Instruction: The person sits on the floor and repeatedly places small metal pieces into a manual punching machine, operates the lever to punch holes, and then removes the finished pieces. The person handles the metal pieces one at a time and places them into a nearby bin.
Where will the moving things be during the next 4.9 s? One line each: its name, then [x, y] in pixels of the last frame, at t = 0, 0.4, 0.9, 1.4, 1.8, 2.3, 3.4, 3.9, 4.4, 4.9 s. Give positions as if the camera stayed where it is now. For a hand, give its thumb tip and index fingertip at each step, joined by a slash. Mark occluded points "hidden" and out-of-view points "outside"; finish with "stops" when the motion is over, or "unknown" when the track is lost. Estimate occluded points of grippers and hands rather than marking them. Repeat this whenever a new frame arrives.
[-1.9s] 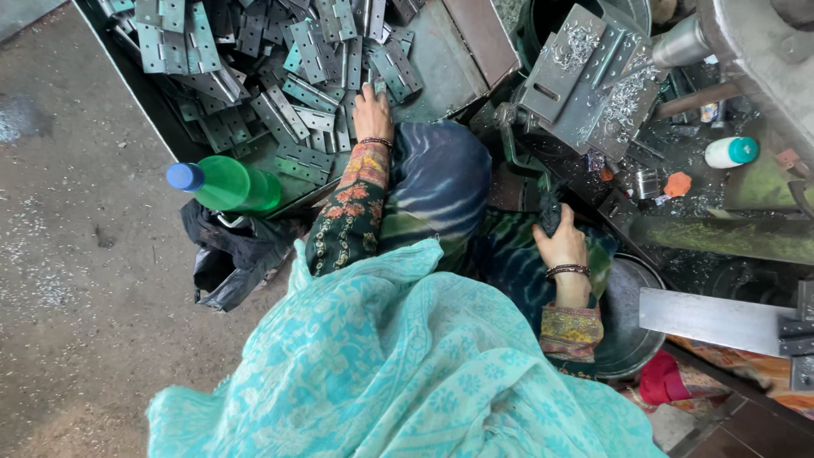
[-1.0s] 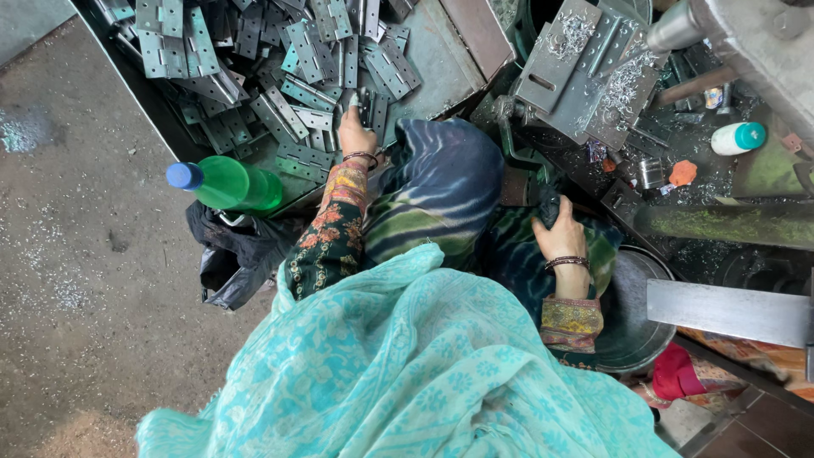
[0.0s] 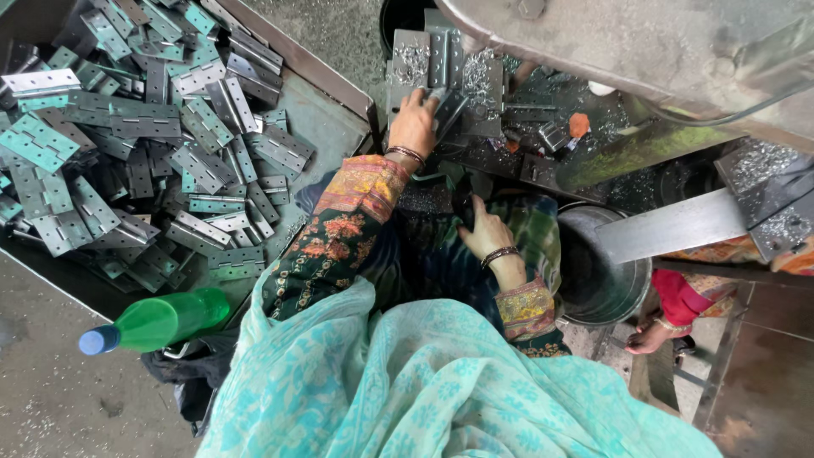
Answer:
steel butt hinge: [444, 112] [437, 94] [441, 74] [443, 67] [446, 67] [445, 63] [443, 58] [445, 75] [460, 60] [429, 106]
bent machine lever with black grip: [464, 204] [463, 203] [464, 213] [462, 211] [457, 225] [459, 228] [464, 217] [458, 227] [466, 228] [453, 216]
left hand: [431, 122]/[436, 101] [446, 151]/[439, 128] [440, 131]/[438, 124] [442, 131]/[437, 124] [442, 127]/[438, 122] [444, 120]/[439, 114] [440, 119]/[437, 110] [443, 117]/[438, 103] [450, 103]/[445, 92] [428, 148]/[425, 140]
right hand: [460, 230]/[478, 193] [459, 228]/[479, 191] [462, 236]/[478, 203] [458, 228]/[475, 197] [449, 236]/[466, 210] [452, 238]/[470, 208] [460, 236]/[476, 207] [449, 240]/[471, 212] [454, 240]/[474, 215] [452, 241]/[468, 205]

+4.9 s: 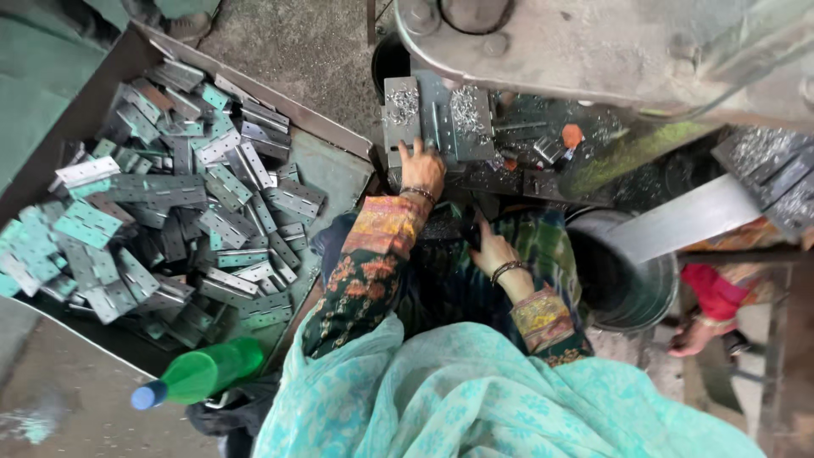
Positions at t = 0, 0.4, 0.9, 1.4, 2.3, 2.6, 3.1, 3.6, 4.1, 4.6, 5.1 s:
steel butt hinge: [435, 127] [451, 130] [468, 156] [464, 143] [449, 129] [447, 116] [452, 112] [455, 105] [453, 104] [453, 203] [454, 245]
bent machine lever with black grip: [469, 228] [481, 222] [495, 205] [489, 221] [478, 245] [475, 247] [477, 234] [482, 223] [482, 243] [486, 238] [481, 255]
left hand: [438, 166]/[435, 159] [449, 163]/[444, 154] [457, 155]/[450, 149] [440, 156]/[442, 133] [448, 154]/[443, 146] [444, 148]/[441, 139] [447, 136]/[444, 129] [454, 139]/[448, 126] [455, 135]/[447, 119] [459, 205]/[453, 197] [455, 255]/[454, 248]
right hand: [471, 251]/[483, 216] [481, 243]/[495, 210] [488, 200]/[506, 176] [476, 179]/[471, 167] [475, 265]/[491, 230] [471, 259]/[485, 229] [478, 262]/[492, 229] [483, 252]/[496, 219] [478, 260]/[493, 226] [481, 254]/[487, 222] [501, 257]/[484, 250]

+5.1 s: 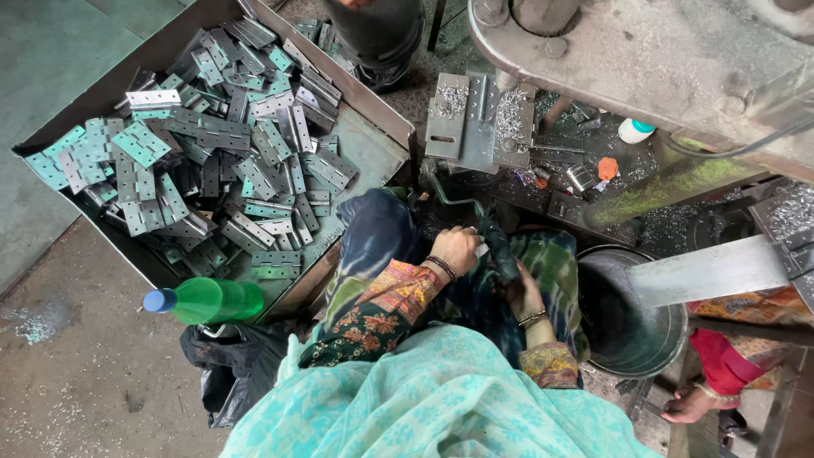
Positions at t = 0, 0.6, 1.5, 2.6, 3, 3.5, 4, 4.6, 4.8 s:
steel butt hinge: [478, 242] [443, 202] [311, 215] hidden hidden hidden hidden hidden hidden
steel butt hinge: hidden hidden hidden [268, 173] [405, 129] [481, 145] [484, 128] [485, 131] [487, 124]
left hand: [478, 251]/[478, 245] [451, 224]/[451, 203] [323, 237]/[316, 223] [281, 178]/[250, 166] [411, 148]/[397, 119] [478, 182]/[487, 172] [481, 169]/[482, 166] [487, 176]/[482, 174] [486, 172]/[488, 166]
right hand: [521, 262]/[505, 254] [518, 266]/[504, 255] [519, 261]/[523, 243] [495, 271]/[510, 239] [499, 269]/[516, 238] [498, 272]/[514, 237] [487, 272]/[510, 242] [490, 267]/[510, 241] [482, 271]/[503, 246]

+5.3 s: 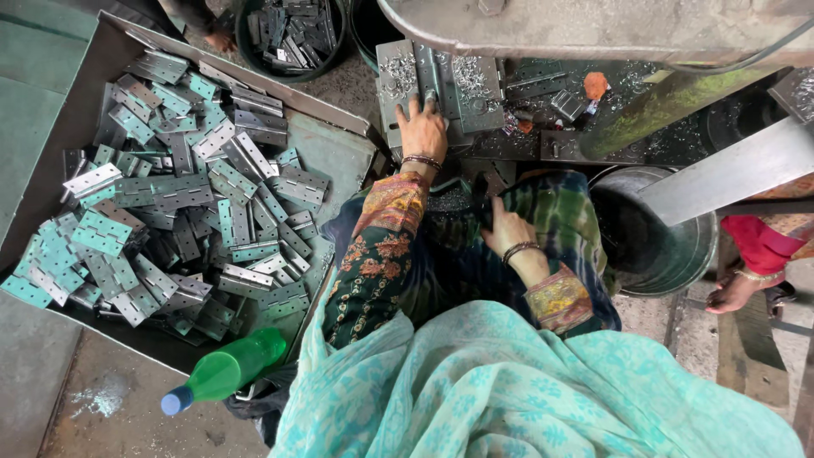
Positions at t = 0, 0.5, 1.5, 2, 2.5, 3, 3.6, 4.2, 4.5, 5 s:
steel butt hinge: [434, 76] [436, 74] [437, 71] [445, 114] [459, 126] [484, 125] [448, 117] [450, 100] [448, 96] [446, 85]
bent machine lever with black grip: [483, 206] [486, 205] [485, 218] [492, 204] [491, 208] [496, 201] [484, 193] [493, 227] [490, 208] [493, 211]
left hand: [443, 120]/[436, 121] [437, 115]/[432, 108] [438, 114]/[433, 96] [449, 151]/[440, 146] [445, 149]/[447, 136] [444, 129]/[444, 113] [460, 151]/[446, 132] [451, 139]/[447, 123] [445, 129]/[442, 118] [446, 119]/[440, 102]
right hand: [484, 232]/[497, 197] [488, 235]/[501, 200] [480, 240]/[494, 210] [490, 228]/[505, 192] [486, 223]/[504, 195] [500, 140]/[510, 119] [477, 185]/[477, 168] [490, 245]/[503, 210] [494, 240]/[505, 203] [497, 243]/[507, 205]

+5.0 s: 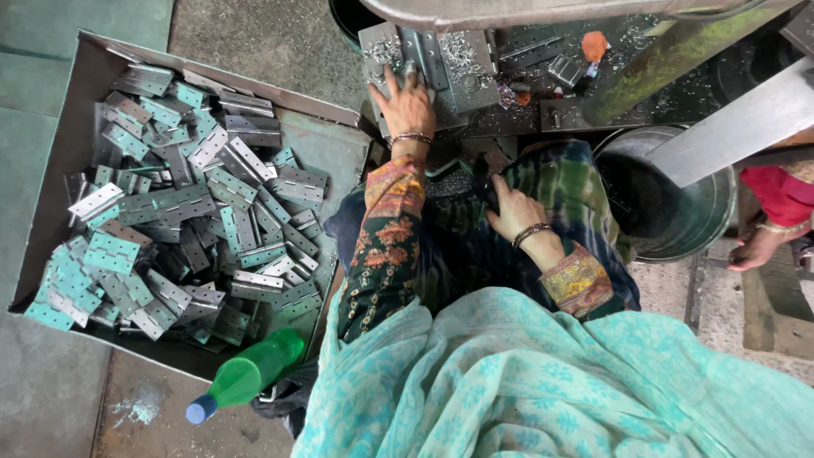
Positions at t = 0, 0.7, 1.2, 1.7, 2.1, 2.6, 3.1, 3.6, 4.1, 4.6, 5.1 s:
steel butt hinge: [421, 60] [421, 59] [391, 77] [296, 240] hidden hidden hidden hidden hidden hidden hidden
steel butt hinge: hidden hidden hidden hidden [253, 280] [265, 248] [325, 132] [416, 83] [408, 53] [408, 36] [412, 38]
left hand: [425, 96]/[418, 79] [431, 94]/[419, 74] [419, 95]/[407, 75] [321, 241]/[301, 239] [272, 269]/[242, 286] [279, 253]/[253, 247] [316, 140]/[300, 114] [429, 120]/[420, 110] [426, 108]/[419, 101] [424, 83]/[418, 75] [427, 86]/[421, 78]
right hand: [491, 218]/[497, 178] [489, 220]/[496, 182] [487, 209]/[496, 168] [482, 202]/[486, 161] [481, 202]/[483, 164] [482, 200]/[485, 160] [477, 203]/[481, 161] [479, 207]/[484, 160] [482, 212]/[490, 173] [489, 202]/[494, 162] [490, 207]/[497, 167]

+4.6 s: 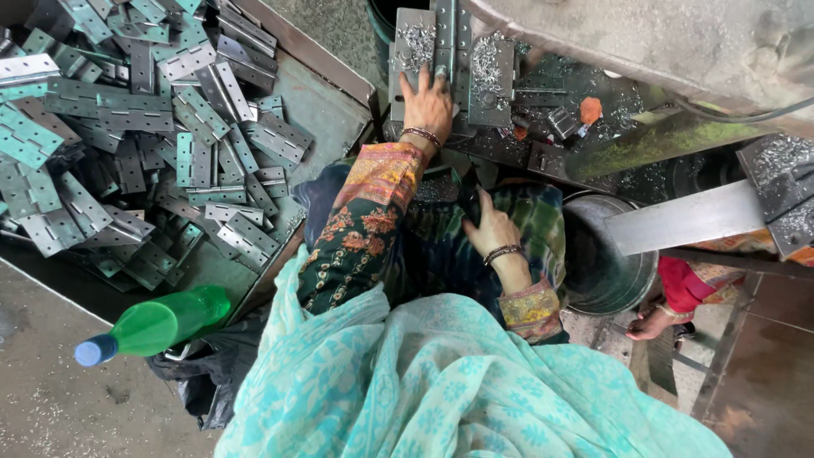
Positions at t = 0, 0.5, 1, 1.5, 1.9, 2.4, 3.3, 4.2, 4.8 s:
steel butt hinge: [449, 51] [451, 55] [455, 60] [459, 46] [452, 87] [452, 105] [459, 126] [456, 83] [461, 68]
bent machine lever with black grip: [469, 201] [471, 213] [468, 219] [468, 218] [473, 202] [473, 201] hidden [473, 218] [475, 218]
left hand: [448, 98]/[443, 90] [449, 103]/[443, 93] [454, 108]/[445, 97] [459, 90]/[450, 76] [449, 124]/[441, 122] [446, 143]/[442, 132] [431, 122]/[438, 90] [454, 116]/[447, 112] [451, 111]/[450, 101]
right hand: [467, 228]/[483, 194] [466, 233]/[483, 199] [461, 235]/[481, 203] [459, 235]/[481, 209] [468, 226]/[489, 194] [469, 225]/[488, 187] [480, 155]/[480, 129] [466, 234]/[488, 204] [467, 233]/[489, 202]

